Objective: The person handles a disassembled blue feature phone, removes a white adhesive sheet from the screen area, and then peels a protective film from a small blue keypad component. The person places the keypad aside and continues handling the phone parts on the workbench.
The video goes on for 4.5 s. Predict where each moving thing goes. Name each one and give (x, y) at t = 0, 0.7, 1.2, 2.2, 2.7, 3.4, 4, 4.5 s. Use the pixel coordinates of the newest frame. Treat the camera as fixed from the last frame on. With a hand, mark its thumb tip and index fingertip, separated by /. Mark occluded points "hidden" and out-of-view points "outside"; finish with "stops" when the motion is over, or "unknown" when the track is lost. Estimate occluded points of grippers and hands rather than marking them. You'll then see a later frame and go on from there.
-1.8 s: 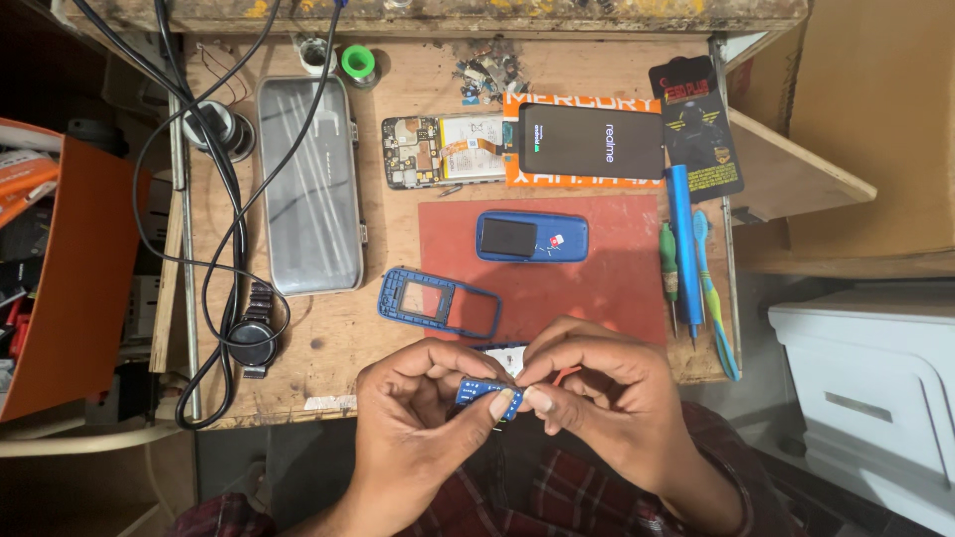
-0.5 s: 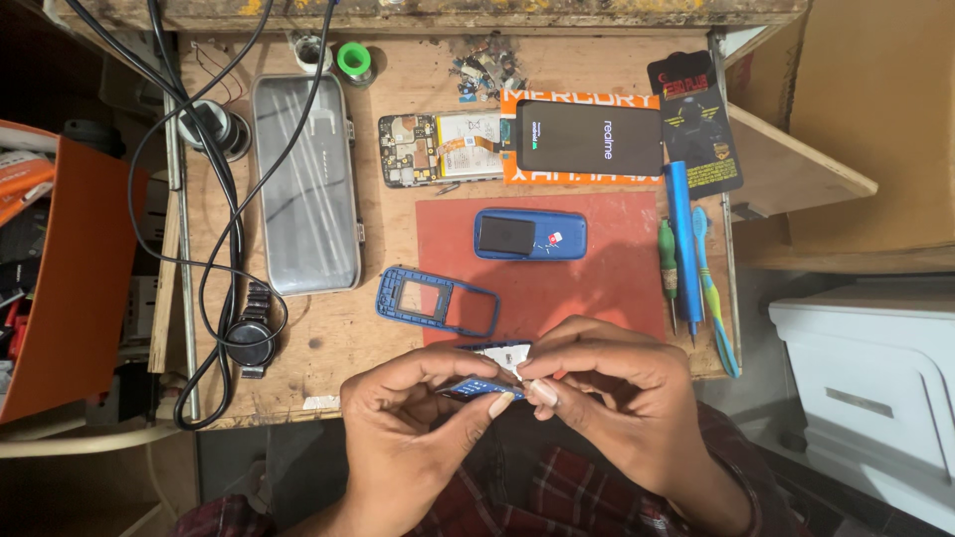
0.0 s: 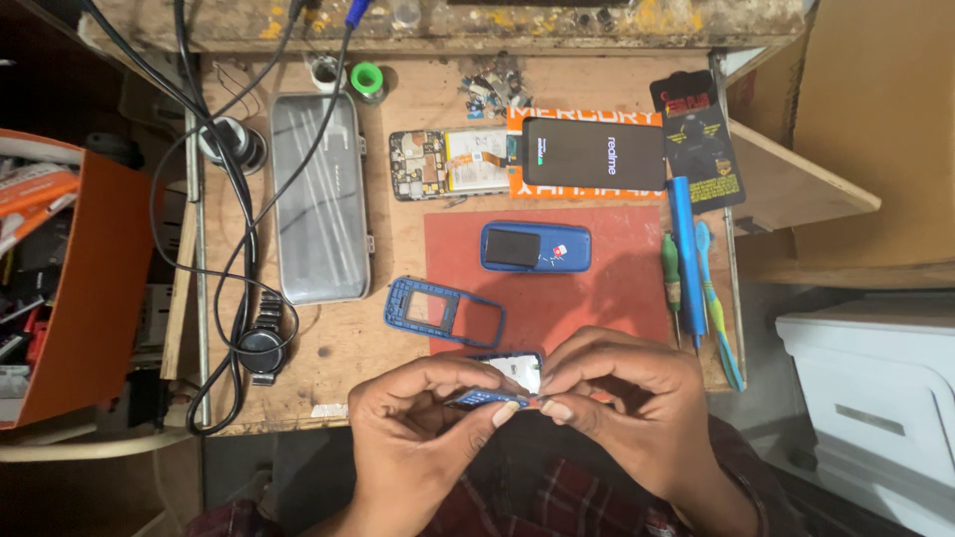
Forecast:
left hand: (505, 409)/(498, 381) (507, 413)/(494, 400) (510, 416)/(494, 401) (510, 413)/(493, 393) (509, 413)/(490, 394) (510, 412)/(483, 388) stops

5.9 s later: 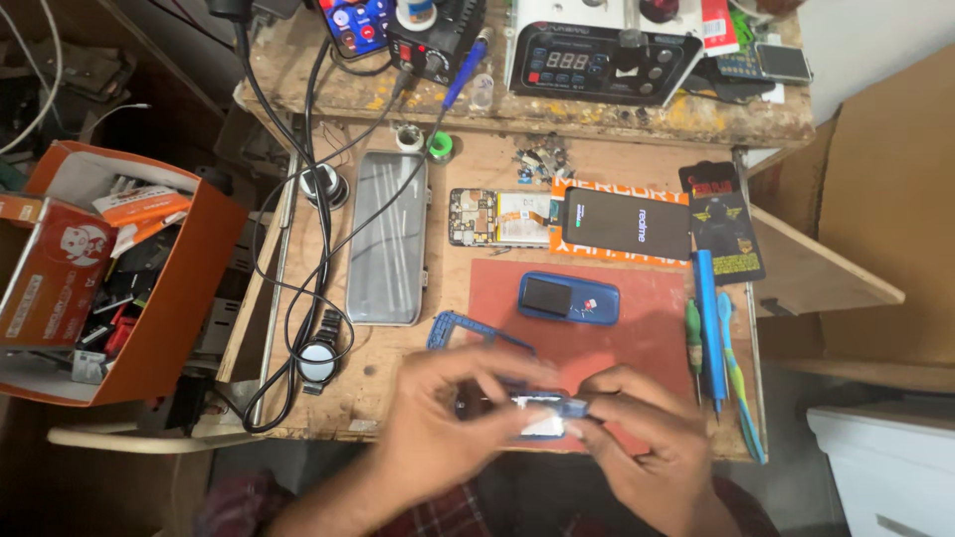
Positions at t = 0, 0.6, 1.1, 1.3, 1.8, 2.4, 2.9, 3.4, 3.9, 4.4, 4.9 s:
small blue phone keypad: (549, 406) (604, 359) (600, 363) (601, 364) (600, 362) (599, 363) (597, 361) (545, 428) (591, 463) (610, 505) (625, 529)
left hand: (532, 413)/(533, 388) (355, 55)/outside (359, 30)/outside (359, 29)/outside (359, 25)/outside (359, 24)/outside (287, 54)/(253, 5) (551, 464)/(551, 418) (592, 482)/(598, 456) outside/(625, 514) outside/(636, 530)
right hand: (571, 425)/(580, 406) (609, 377)/(608, 370) (607, 379)/(602, 369) (606, 380)/(602, 370) (607, 380)/(604, 370) (607, 380)/(603, 371) (606, 379)/(602, 371) (564, 442)/(559, 433) (706, 413)/(697, 395) (697, 505)/(692, 487) (686, 530)/(680, 505)

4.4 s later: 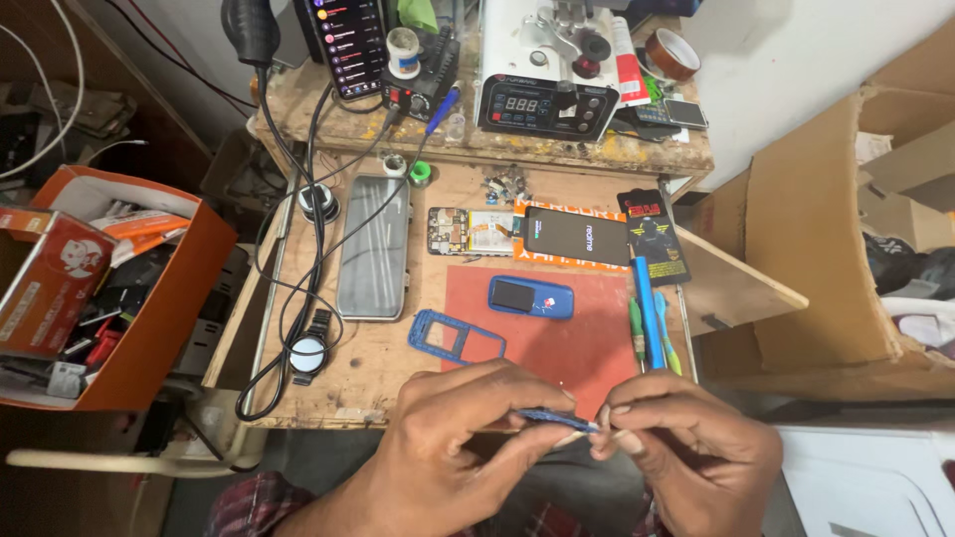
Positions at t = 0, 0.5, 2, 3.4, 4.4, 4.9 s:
small blue phone keypad: (555, 419) (565, 432) (551, 410) (564, 454) (571, 481) (579, 468)
left hand: (560, 433)/(560, 402) (564, 440)/(568, 415) (554, 418)/(549, 401) (546, 444)/(563, 439) (564, 463)/(573, 464) (569, 466)/(589, 446)
right hand: (624, 426)/(621, 413) (612, 433)/(609, 421) (601, 417)/(597, 410) (609, 451)/(603, 446) (602, 482)/(605, 469) (606, 451)/(602, 438)

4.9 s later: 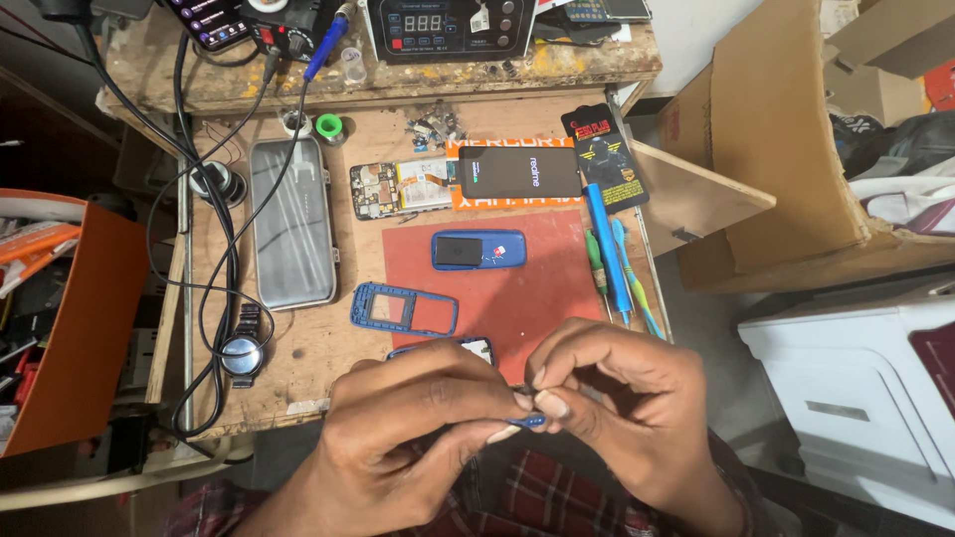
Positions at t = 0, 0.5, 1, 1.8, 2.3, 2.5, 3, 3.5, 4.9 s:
small blue phone keypad: (515, 424) (486, 388) (484, 388) (472, 373) (481, 381) (484, 388) (478, 387) (477, 384) (477, 375)
left hand: (502, 426)/(516, 403) (486, 393)/(494, 363) (485, 398)/(494, 366) (474, 379)/(484, 346) (487, 389)/(490, 366) (490, 393)/(492, 373) (489, 391)/(492, 362) (492, 394)/(493, 356) (490, 385)/(489, 357)
right hand: (547, 399)/(543, 385) (570, 381)/(571, 369) (571, 373)/(564, 360) (556, 388)/(558, 373) (544, 392)/(550, 371) (533, 396)/(541, 376) (525, 389)/(532, 373) (529, 381)/(533, 370) (526, 375)/(521, 356)

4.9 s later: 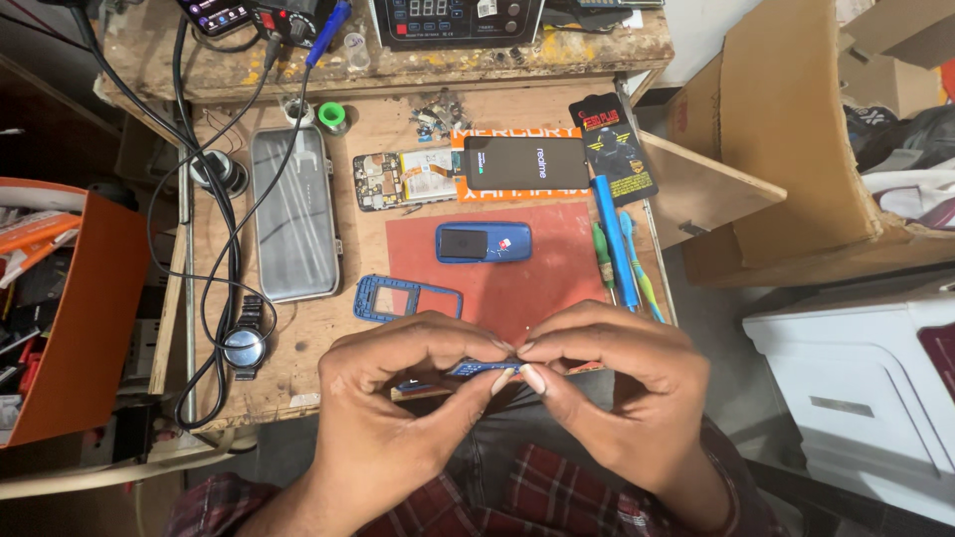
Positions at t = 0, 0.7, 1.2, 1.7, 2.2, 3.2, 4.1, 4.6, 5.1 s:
small blue phone keypad: (485, 368) (492, 378) (496, 378) (499, 371) (507, 351) (537, 338) (546, 278) (552, 281) (541, 292)
blue phone front frame: (407, 300) (407, 300) (407, 300) (407, 300) (407, 300) (407, 300) (428, 304) (420, 269) (490, 343)
left hand: (498, 378)/(497, 350) (501, 386)/(502, 362) (504, 390)/(505, 366) (507, 390)/(506, 364) (501, 368)/(500, 338) (509, 359)/(504, 332) (411, 333)/(420, 276) (433, 303)/(417, 278) (490, 357)/(464, 276)
right hand: (535, 369)/(530, 349) (539, 384)/(534, 360) (536, 393)/(536, 357) (531, 397)/(536, 348) (532, 369)/(545, 346) (554, 348)/(557, 324) (555, 270)/(545, 256) (555, 286)/(547, 256) (553, 301)/(553, 277)

